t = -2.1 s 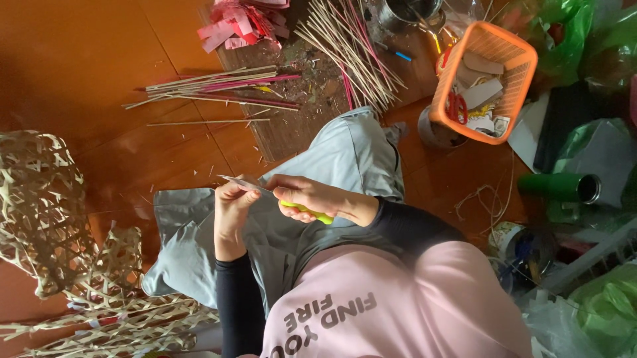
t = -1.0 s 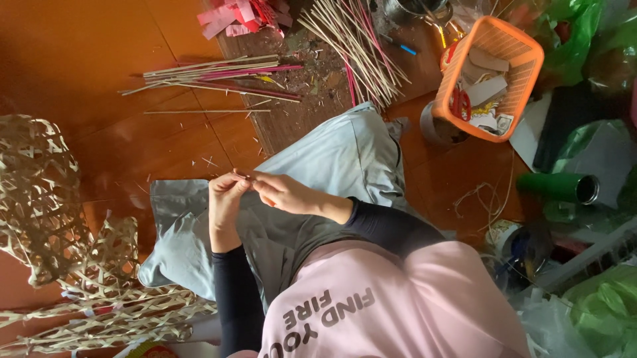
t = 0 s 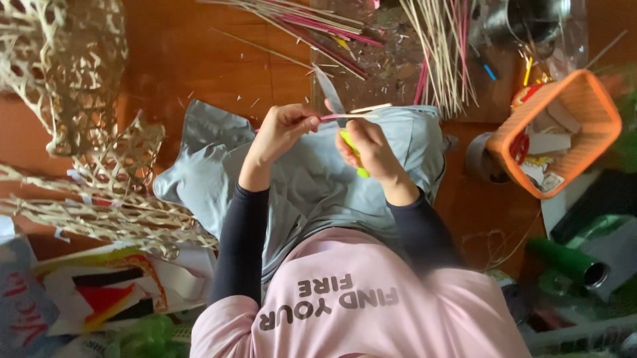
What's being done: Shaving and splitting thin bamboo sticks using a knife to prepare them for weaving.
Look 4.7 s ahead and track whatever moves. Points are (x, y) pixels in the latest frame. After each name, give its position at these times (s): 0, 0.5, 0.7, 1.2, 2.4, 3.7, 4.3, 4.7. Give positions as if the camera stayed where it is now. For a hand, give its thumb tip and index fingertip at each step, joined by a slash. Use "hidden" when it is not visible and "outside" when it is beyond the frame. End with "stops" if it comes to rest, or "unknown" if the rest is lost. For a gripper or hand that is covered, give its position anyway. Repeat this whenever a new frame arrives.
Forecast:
knife with yellow-green handle: (341, 123) (339, 124) (355, 121) (336, 135) (329, 134) (333, 118) hidden hidden
pink-dyed bamboo stick: (333, 116) (332, 120) (347, 115) (365, 120) (396, 109) (276, 69) (435, 34) hidden
left hand: (318, 120)/(321, 122) (327, 123)/(330, 119) (315, 125)/(318, 126) (325, 133)/(322, 135) (319, 136)/(319, 138) (285, 122)/(294, 126) (308, 134)/(307, 130) (312, 135)/(313, 132)
right hand: (349, 122)/(327, 108) (347, 125)/(329, 123) (365, 121)/(334, 107) (347, 134)/(323, 129) (338, 130)/(314, 122) (320, 124)/(311, 113) (435, 67)/(435, 65) (362, 72)/(368, 69)

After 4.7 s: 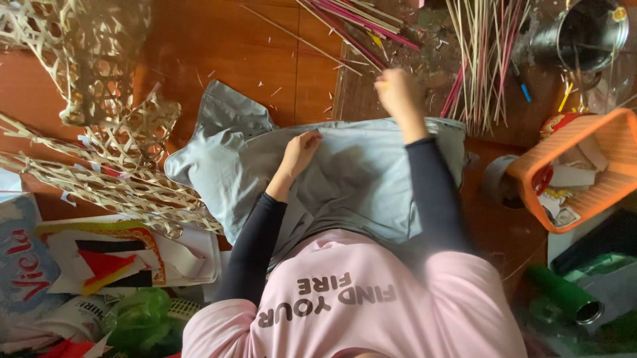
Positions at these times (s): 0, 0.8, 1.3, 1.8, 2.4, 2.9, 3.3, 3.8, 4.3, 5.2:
knife with yellow-green handle: hidden (354, 136) (396, 99) (378, 116) (338, 137) (349, 134) (347, 137) (347, 138) (346, 124) (327, 133)
plain bamboo stick: (301, 40) (279, 92) (297, 58) (308, 111) (322, 104) (325, 139) (337, 149) (333, 149) (305, 113) (316, 113)
left hand: (319, 139)/(321, 136) (220, 60)/(217, 48) (263, 87)/(258, 76) (327, 121)/(326, 106) (318, 120)/(316, 105) (281, 103)/(284, 87) (281, 103)/(289, 88) (286, 105)/(293, 91) (292, 106)/(292, 99) (310, 125)/(309, 109)
right hand: (378, 81)/(384, 79) (344, 146)/(347, 148) (371, 101)/(373, 101) (354, 123)/(351, 104) (346, 134)/(326, 113) (338, 148)/(335, 149) (337, 151)/(334, 151) (332, 156)/(333, 151) (334, 133)/(332, 114) (334, 133)/(318, 114)

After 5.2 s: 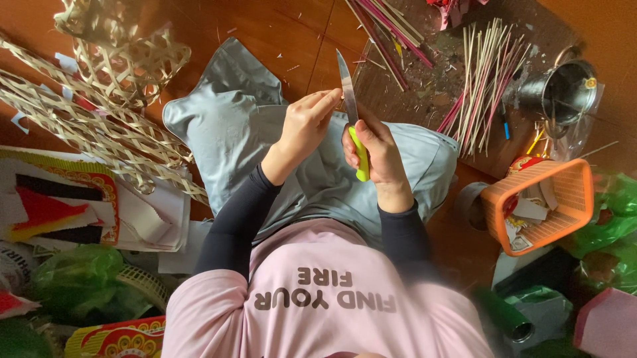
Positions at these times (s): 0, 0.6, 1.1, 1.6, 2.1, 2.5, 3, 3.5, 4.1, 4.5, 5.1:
knife with yellow-green handle: (352, 119) (352, 119) (360, 114) (359, 121) (354, 123) (353, 126) (353, 127) (354, 130) (357, 133) (360, 137) (359, 116)
plain bamboo stick: (338, 96) (343, 96) (350, 92) (351, 101) (345, 103) (344, 105) (344, 107) (345, 109) (346, 114) (352, 118) (355, 112)
left hand: (333, 106)/(340, 90) (335, 108)/(341, 91) (343, 103)/(348, 90) (350, 105)/(352, 107) (343, 105)/(346, 108) (342, 108)/(344, 112) (343, 110)/(345, 113) (343, 110)/(346, 113) (345, 115)/(347, 117) (351, 120)/(353, 121) (353, 114)/(353, 116)
right hand: (362, 121)/(346, 98) (356, 122)/(349, 107) (371, 115)/(360, 107) (369, 124)/(356, 105) (364, 127)/(344, 108) (362, 129)/(345, 108) (362, 130)/(345, 109) (361, 133)/(344, 113) (365, 137)/(351, 119) (367, 138)/(357, 123) (359, 131)/(359, 100)

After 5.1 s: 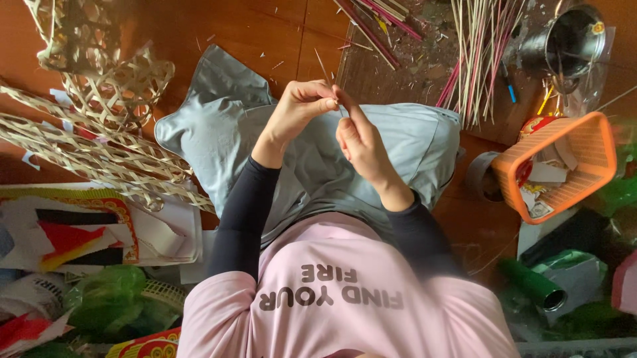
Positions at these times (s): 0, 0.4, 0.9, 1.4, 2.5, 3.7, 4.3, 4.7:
knife with yellow-green handle: (338, 104) (336, 112) (329, 108) (322, 104) (316, 134) hidden (380, 64) (357, 92)
plain bamboo stick: (335, 101) (334, 103) (328, 100) (323, 93) (316, 99) (511, 57) hidden hidden
pink-dyed bamboo stick: hidden hidden hidden hidden hidden hidden (348, 31) (290, 73)
left hand: (334, 103)/(335, 105) (326, 103)/(330, 104) (321, 97)/(325, 100) (315, 95)/(315, 99) (312, 103)/(313, 94) (268, 80)/(274, 80) (296, 95)/(293, 94) (346, 97)/(352, 87)
right hand: (341, 120)/(337, 88) (341, 116)/(325, 95) (334, 114)/(318, 102) (327, 106)/(313, 93) (308, 110)/(303, 119) (490, 84)/(494, 89) (374, 58)/(377, 61) (364, 96)/(365, 92)

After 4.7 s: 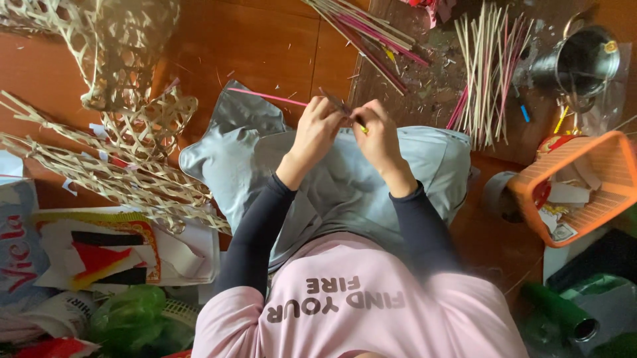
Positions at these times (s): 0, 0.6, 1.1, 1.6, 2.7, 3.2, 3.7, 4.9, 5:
knife with yellow-green handle: (349, 114) (340, 138) (336, 141) (341, 136) (344, 136) (342, 137) (348, 132) (333, 137) (333, 139)
pink-dyed bamboo stick: (289, 101) (323, 115) (321, 119) (326, 115) (332, 113) (331, 115) (339, 117) (330, 121) (332, 122)
left hand: (339, 120)/(343, 110) (327, 119)/(324, 112) (326, 123)/(321, 118) (329, 122)/(325, 112) (333, 123)/(332, 112) (332, 124)/(331, 113) (336, 124)/(335, 114) (326, 123)/(333, 128) (328, 124)/(334, 128)
right hand: (356, 117)/(357, 114) (350, 132)/(331, 115) (343, 137)/(327, 120) (348, 133)/(333, 121) (350, 133)/(338, 112) (346, 135)/(335, 118) (354, 129)/(345, 114) (336, 132)/(331, 143) (335, 133)/(326, 137)

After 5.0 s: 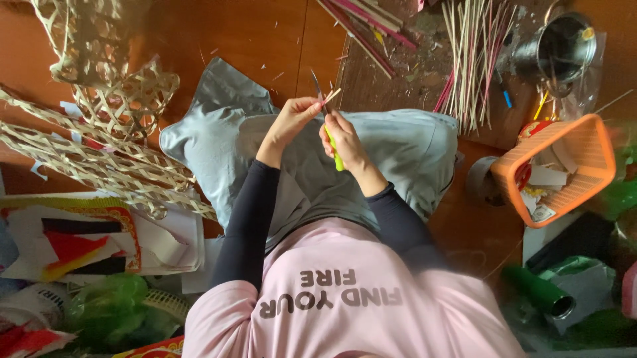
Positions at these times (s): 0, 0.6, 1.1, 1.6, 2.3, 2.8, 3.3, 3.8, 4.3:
knife with yellow-green handle: (326, 119) (315, 138) hidden hidden (397, 49) (346, 122) (340, 107) (325, 113) (328, 118)
pink-dyed bamboo stick: (324, 100) (316, 95) (261, 57) (510, 51) hidden hidden hidden hidden hidden
pink-dyed bamboo stick: hidden hidden hidden hidden (361, 10) (281, 80) (287, 75) (306, 83) (311, 88)
left hand: (320, 102)/(326, 107) (313, 111)/(316, 100) (278, 72)/(280, 73) (225, 99)/(223, 95) (254, 97)/(252, 92) (237, 43)/(234, 27) (288, 74)/(290, 62) (309, 92)/(307, 81) (315, 101)/(313, 90)
right hand: (328, 113)/(318, 117) (314, 115)/(306, 115) (331, 117)/(323, 111) (485, 77)/(487, 83) (398, 46)/(400, 50) (335, 131)/(335, 134) (356, 97)/(326, 117) (334, 110)/(313, 91) (333, 116)/(319, 87)

